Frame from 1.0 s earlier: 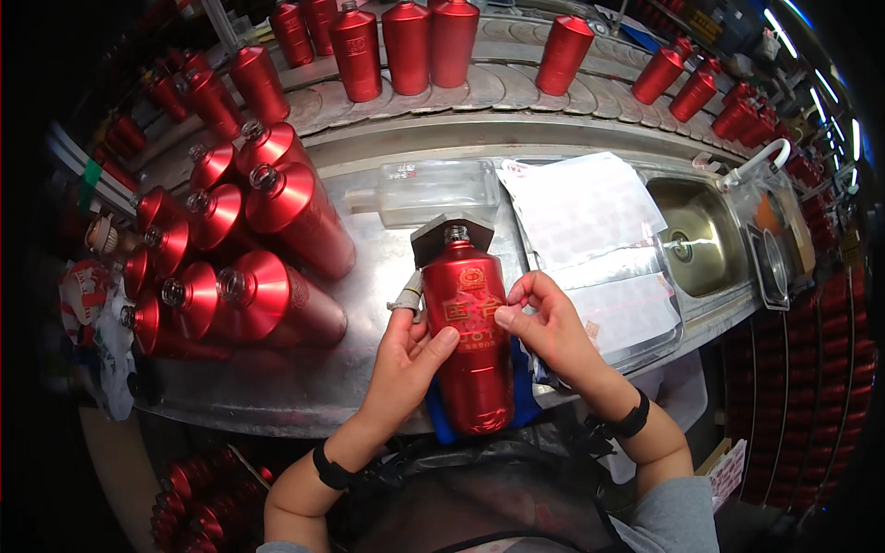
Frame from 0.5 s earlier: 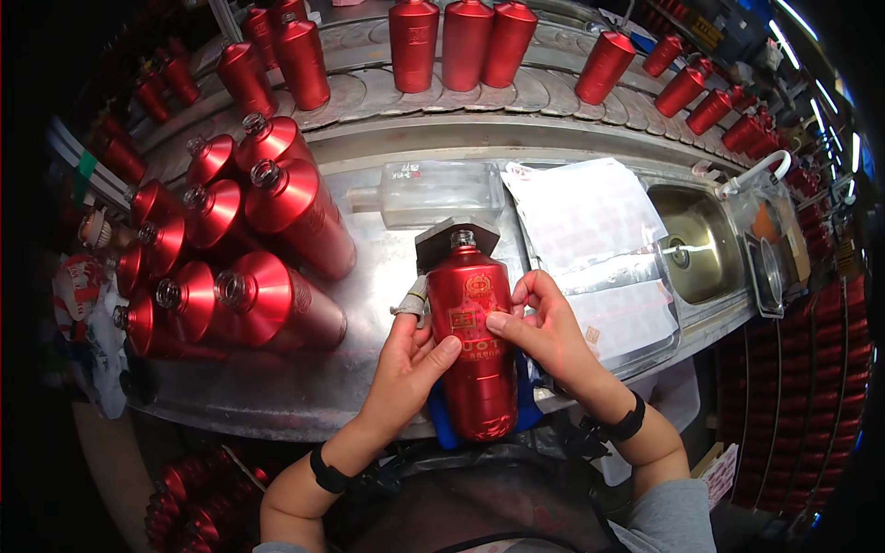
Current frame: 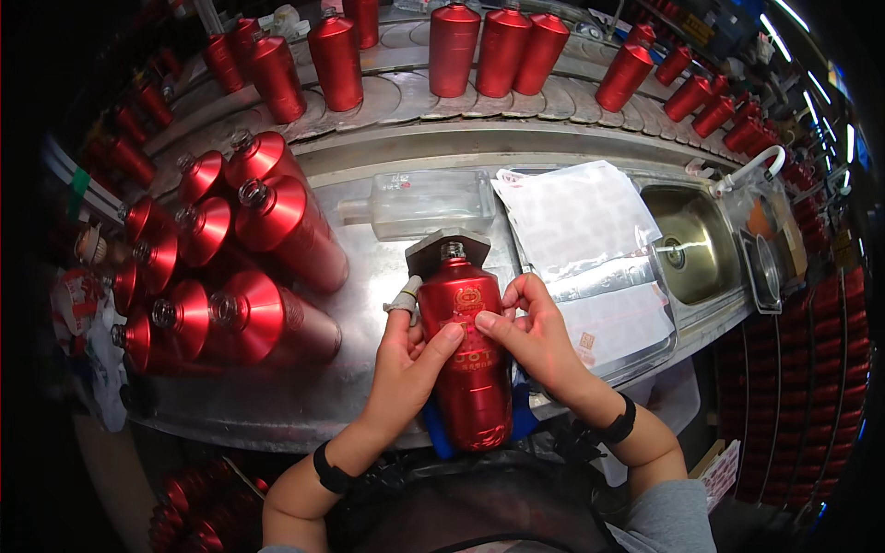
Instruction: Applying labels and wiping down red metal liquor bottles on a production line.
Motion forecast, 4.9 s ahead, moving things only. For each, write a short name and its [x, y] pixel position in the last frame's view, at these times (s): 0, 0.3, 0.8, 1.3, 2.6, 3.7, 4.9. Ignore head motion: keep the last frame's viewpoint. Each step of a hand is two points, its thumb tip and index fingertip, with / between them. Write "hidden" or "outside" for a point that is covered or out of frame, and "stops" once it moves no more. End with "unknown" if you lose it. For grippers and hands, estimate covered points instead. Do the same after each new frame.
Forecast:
left hand: [456, 328]/[425, 282] [450, 323]/[425, 280] [450, 327]/[424, 280] [445, 318]/[421, 276] [428, 283]/[421, 261] [446, 279]/[438, 266] [438, 315]/[422, 278]
right hand: [478, 319]/[508, 304] [476, 304]/[506, 293] [469, 304]/[503, 289] [459, 293]/[498, 288] [458, 286]/[490, 288] [467, 276]/[490, 288] [461, 318]/[489, 296]

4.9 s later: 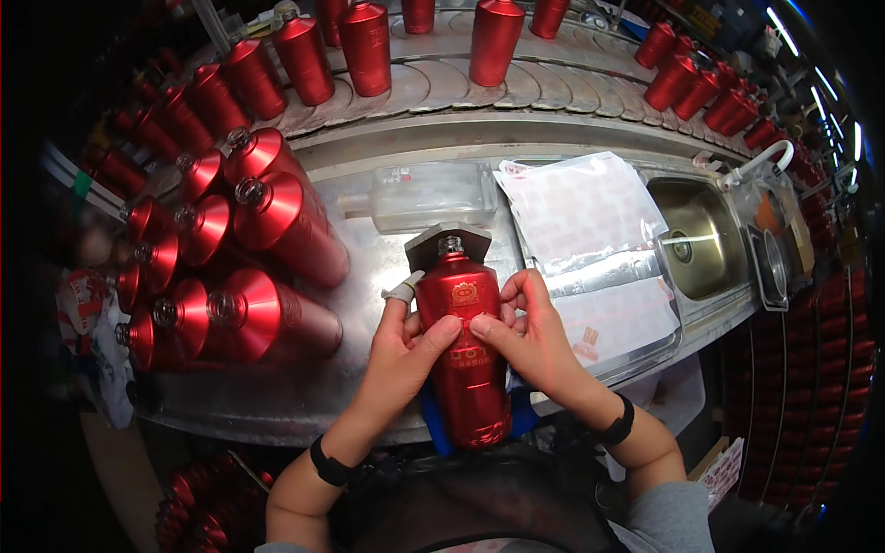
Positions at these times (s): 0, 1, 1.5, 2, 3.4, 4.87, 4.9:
red bottle with gold label: [465, 346] [467, 346] [470, 349] [471, 349] [474, 350] [481, 343] [485, 343]
blue wiping pad: hidden hidden [545, 384] hidden [556, 320] [478, 371] [474, 397]
left hand: [450, 319]/[431, 277] [461, 362]/[428, 299] [428, 337]/[429, 300] [451, 356]/[431, 301] [481, 372]/[438, 300] [434, 342]/[447, 311] [435, 340]/[451, 312]
right hand: [474, 322]/[503, 298] [488, 352]/[507, 314] [518, 335]/[513, 314] [508, 348]/[510, 315] [549, 317]/[564, 267] [487, 415]/[462, 402] [479, 431]/[455, 419]

